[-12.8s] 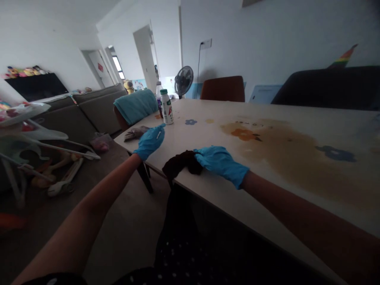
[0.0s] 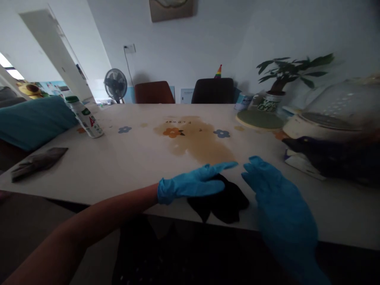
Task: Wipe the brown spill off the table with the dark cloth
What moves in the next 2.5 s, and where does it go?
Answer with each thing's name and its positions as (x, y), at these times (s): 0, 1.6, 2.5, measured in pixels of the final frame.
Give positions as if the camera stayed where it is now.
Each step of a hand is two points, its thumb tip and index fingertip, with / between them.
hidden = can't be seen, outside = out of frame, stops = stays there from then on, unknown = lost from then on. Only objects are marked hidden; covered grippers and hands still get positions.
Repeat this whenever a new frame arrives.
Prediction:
dark cloth: (221, 201) (136, 127) (137, 143)
left hand: (225, 189)/(233, 164) (120, 132)/(125, 132) (111, 130)/(114, 129)
right hand: (269, 178)/(255, 161) (134, 125)/(136, 122) (136, 142)/(134, 138)

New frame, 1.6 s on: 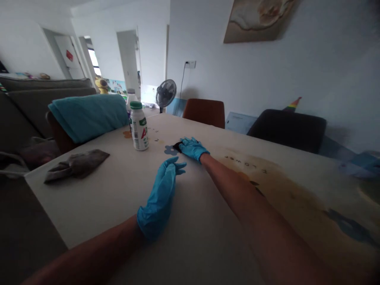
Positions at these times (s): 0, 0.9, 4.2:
dark cloth: (178, 146) (178, 171) (350, 225)
left hand: (172, 162)/(175, 159) (160, 153)/(163, 151) (167, 162)/(169, 158)
right hand: (178, 144)/(180, 139) (178, 171)/(174, 162) (332, 207)/(322, 200)

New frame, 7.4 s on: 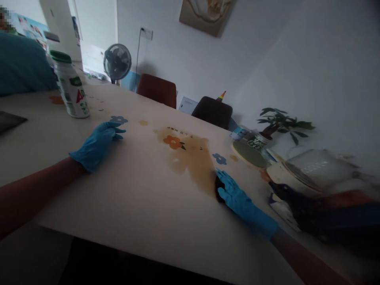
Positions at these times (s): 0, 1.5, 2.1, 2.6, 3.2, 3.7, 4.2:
dark cloth: (220, 188) (195, 136) (190, 153) (204, 183) (189, 162) (179, 133) hidden
right hand: (220, 188)/(216, 170) (193, 133)/(191, 129) (188, 152)/(184, 144) (202, 178)/(193, 165) (187, 162)/(181, 150) (179, 130)/(179, 126) unknown

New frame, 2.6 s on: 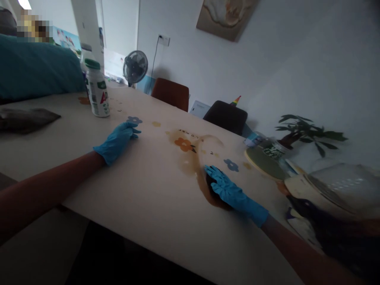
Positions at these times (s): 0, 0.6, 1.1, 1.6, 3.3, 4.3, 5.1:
dark cloth: (214, 188) (198, 166) (189, 136) hidden (164, 141) (197, 139) (235, 187)
right hand: (211, 183)/(203, 169) (197, 166)/(192, 153) (190, 133)/(190, 129) unknown

